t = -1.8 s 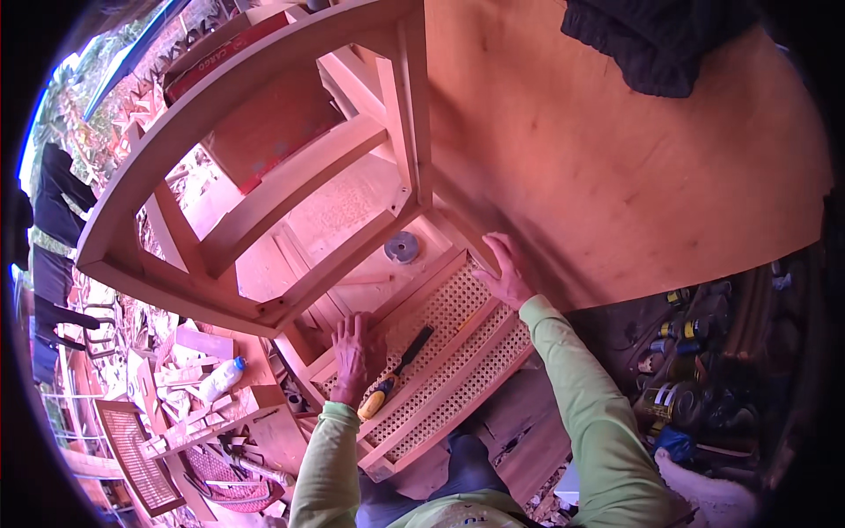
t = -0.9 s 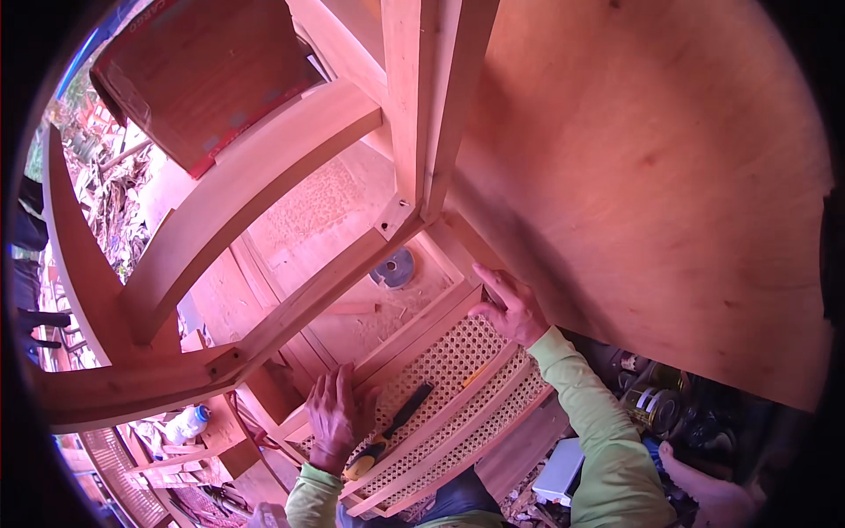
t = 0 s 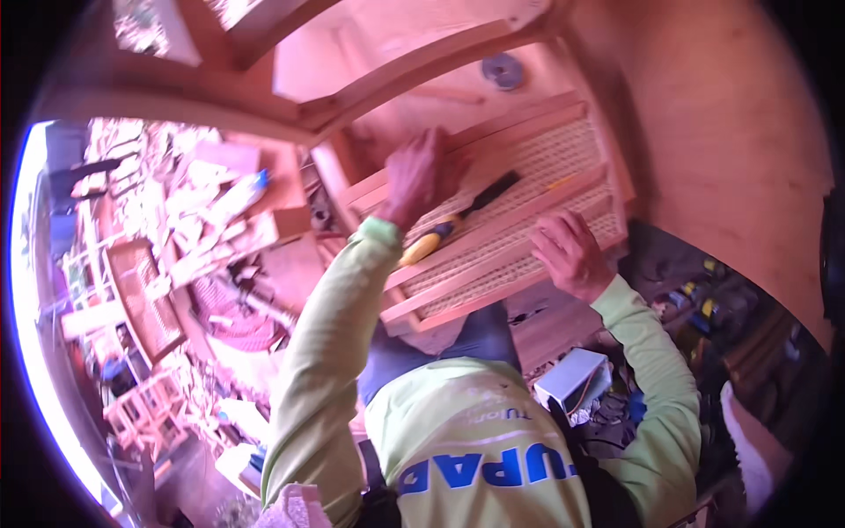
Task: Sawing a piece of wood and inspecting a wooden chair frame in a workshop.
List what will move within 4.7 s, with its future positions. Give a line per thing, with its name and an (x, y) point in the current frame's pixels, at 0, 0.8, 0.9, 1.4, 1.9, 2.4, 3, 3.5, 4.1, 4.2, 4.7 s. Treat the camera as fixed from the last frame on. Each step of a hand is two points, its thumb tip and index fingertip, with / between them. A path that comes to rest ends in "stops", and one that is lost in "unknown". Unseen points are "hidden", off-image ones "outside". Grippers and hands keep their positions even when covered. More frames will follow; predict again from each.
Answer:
thin wooden strip: (512, 281) (438, 263) (373, 236) (223, 243) (196, 252) (197, 255) (190, 255) (192, 260) (196, 258) (196, 256) (192, 263)
metal-framed hacksaw: (231, 317) (231, 317) (231, 317) (236, 343) (215, 365) (122, 381) (140, 362) (134, 351) (136, 328) (135, 325) (135, 320)
left hand: (465, 161)/(444, 137) (277, 359)/(268, 353) (256, 359)/(249, 354) (233, 336)/(220, 314) (229, 354)/(224, 341) (198, 417)/(184, 405) (191, 378)/(184, 368) (185, 366)/(169, 360) (182, 338)/(164, 335) stops
right hand: (540, 254)/(535, 230) (474, 287)/(457, 270) (425, 274)/(399, 256) (222, 248)/(198, 248) (199, 261)/(186, 261) (199, 265)/(185, 261) (193, 263)/(180, 261) (195, 265)/(182, 264) (197, 265)/(185, 264) (198, 266)/(187, 263) (185, 279)/(171, 273)

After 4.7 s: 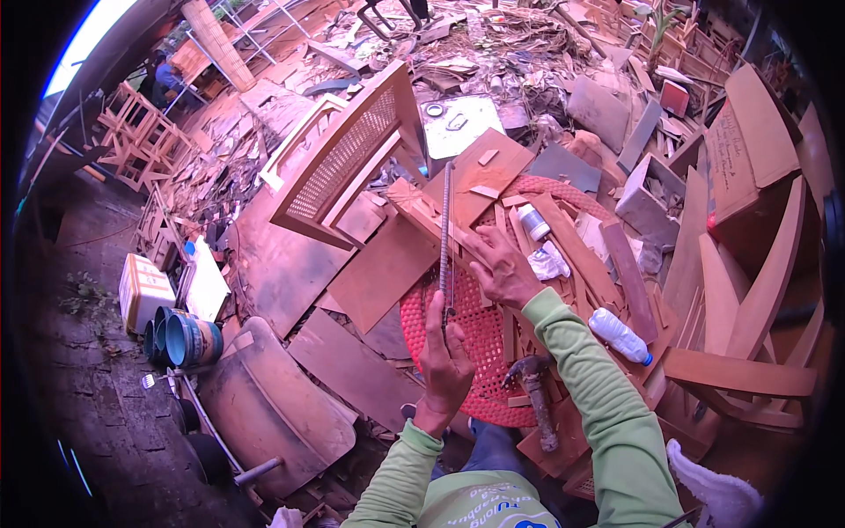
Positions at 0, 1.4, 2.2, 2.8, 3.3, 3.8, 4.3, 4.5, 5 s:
metal-framed hacksaw: (445, 248) (457, 268) (453, 241) (452, 245) (454, 253) (454, 241) (447, 232) (448, 243) (449, 263)
left hand: (448, 324)/(432, 293) (463, 354)/(447, 324) (459, 329)/(444, 298) (465, 327)/(448, 297) (465, 340)/(450, 312) (461, 326)/(447, 296) (458, 305)/(446, 274) (462, 329)/(448, 300) (462, 331)/(445, 300)

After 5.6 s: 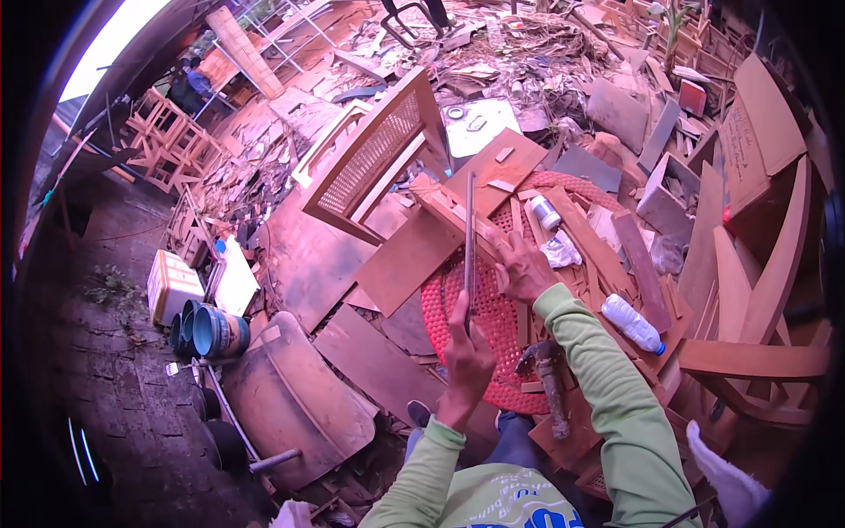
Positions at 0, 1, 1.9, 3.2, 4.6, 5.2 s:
thin wooden strip: (492, 236) (490, 241) (492, 240) (490, 238) (489, 239) (527, 245)
metal-framed hacksaw: (470, 248) (464, 222) (470, 267) (471, 271) (434, 240) (455, 286)
left hand: (470, 309)/(455, 280) (472, 301)/(460, 273) (472, 332)/(462, 305) (473, 346)/(460, 319) (445, 335)/(428, 309) (493, 362)/(481, 335)
right hand: (495, 268)/(487, 230) (496, 267)/(489, 229) (499, 271)/(491, 231) (500, 272)/(490, 232) (495, 269)/(487, 230) (541, 272)/(546, 258)

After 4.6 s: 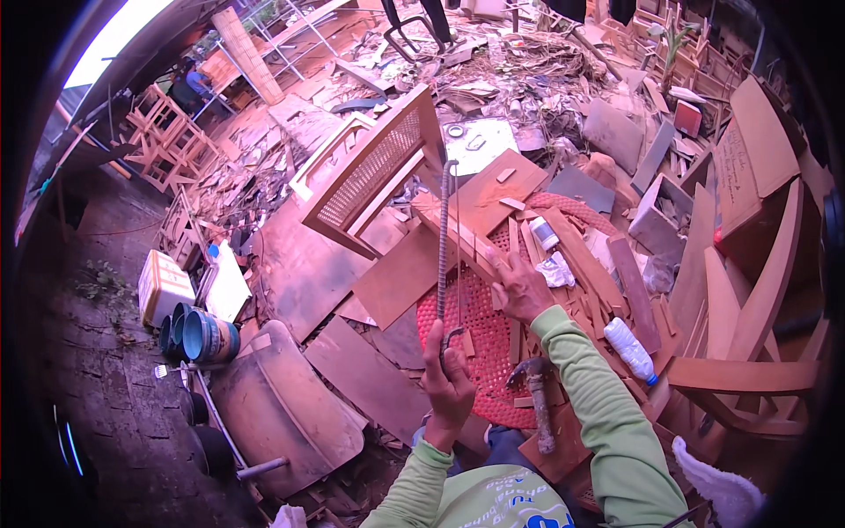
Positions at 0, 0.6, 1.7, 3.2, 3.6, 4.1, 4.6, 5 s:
thin wooden strip: (494, 257) (531, 266) (606, 517) (612, 500) stops
metal-framed hacksaw: (442, 257) (457, 302) (478, 351) stops
left hand: (449, 351)/(434, 324) (491, 377)/(481, 351) (567, 506)/(588, 505) (598, 495)/(608, 493) (593, 495)/(602, 493) (595, 498)/(604, 495) (592, 496)/(604, 492) (588, 493)/(596, 490)
right hand: (498, 287)/(493, 248) (543, 292)/(549, 279) (636, 522)/(625, 519) (614, 503)/(623, 499) (619, 505)/(624, 500) stops

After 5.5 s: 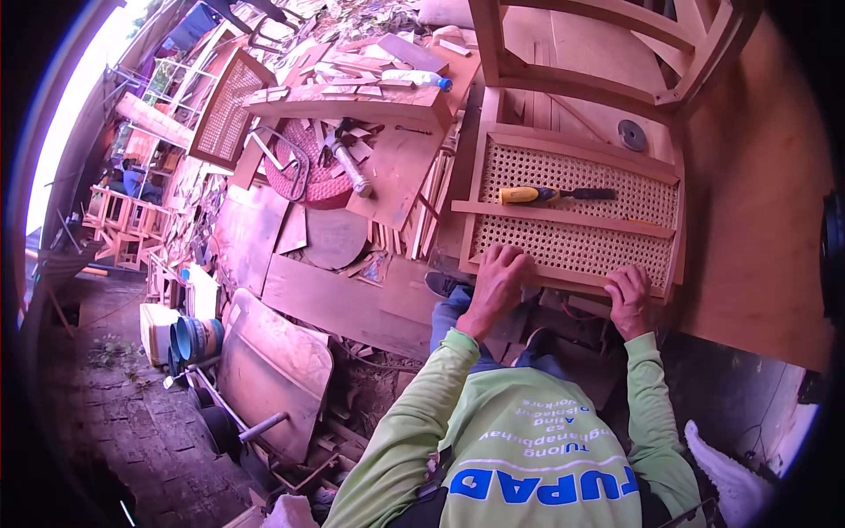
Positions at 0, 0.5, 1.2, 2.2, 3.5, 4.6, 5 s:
left hand: (521, 276)/(531, 265) (530, 278)/(538, 264) (530, 279)/(534, 271) (507, 265)/(515, 260) (493, 263)/(501, 254) stops
right hand: (610, 287)/(612, 279) (621, 290)/(622, 282) (618, 290)/(620, 280) (591, 285)/(595, 276) (586, 282)/(588, 274) stops

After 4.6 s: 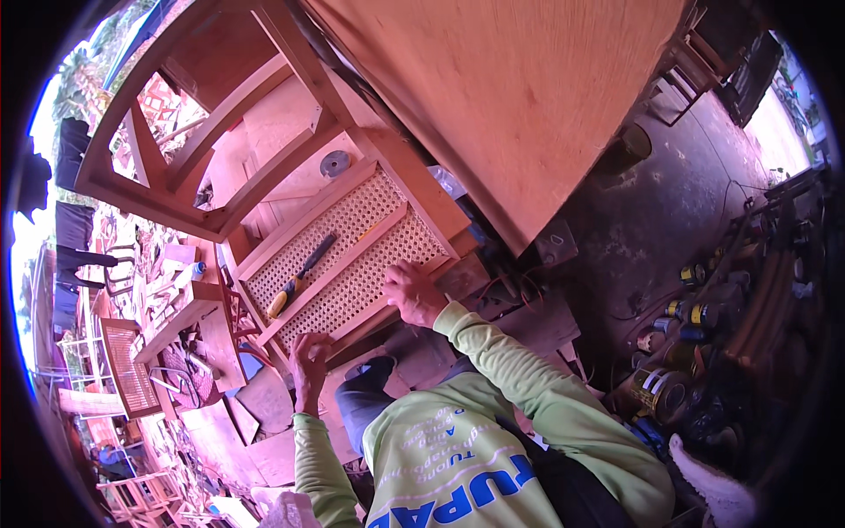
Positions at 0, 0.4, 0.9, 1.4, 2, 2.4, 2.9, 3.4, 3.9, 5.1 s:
left hand: (325, 350)/(324, 341) (322, 351)/(319, 341) (339, 338)/(338, 333) (340, 338)/(339, 332) (350, 343)/(340, 331) (333, 353)/(333, 342) (331, 352)/(329, 341) (324, 352)/(322, 343) (322, 351)/(322, 340) (336, 356)/(327, 338)
right hand: (390, 302)/(391, 296) (385, 302)/(386, 297) (408, 286)/(403, 281) (416, 282)/(409, 276) (365, 324)/(359, 316) (350, 338)/(350, 331) (354, 339)/(345, 320) (399, 312)/(390, 286) (396, 308)/(388, 286) (404, 304)/(397, 281)

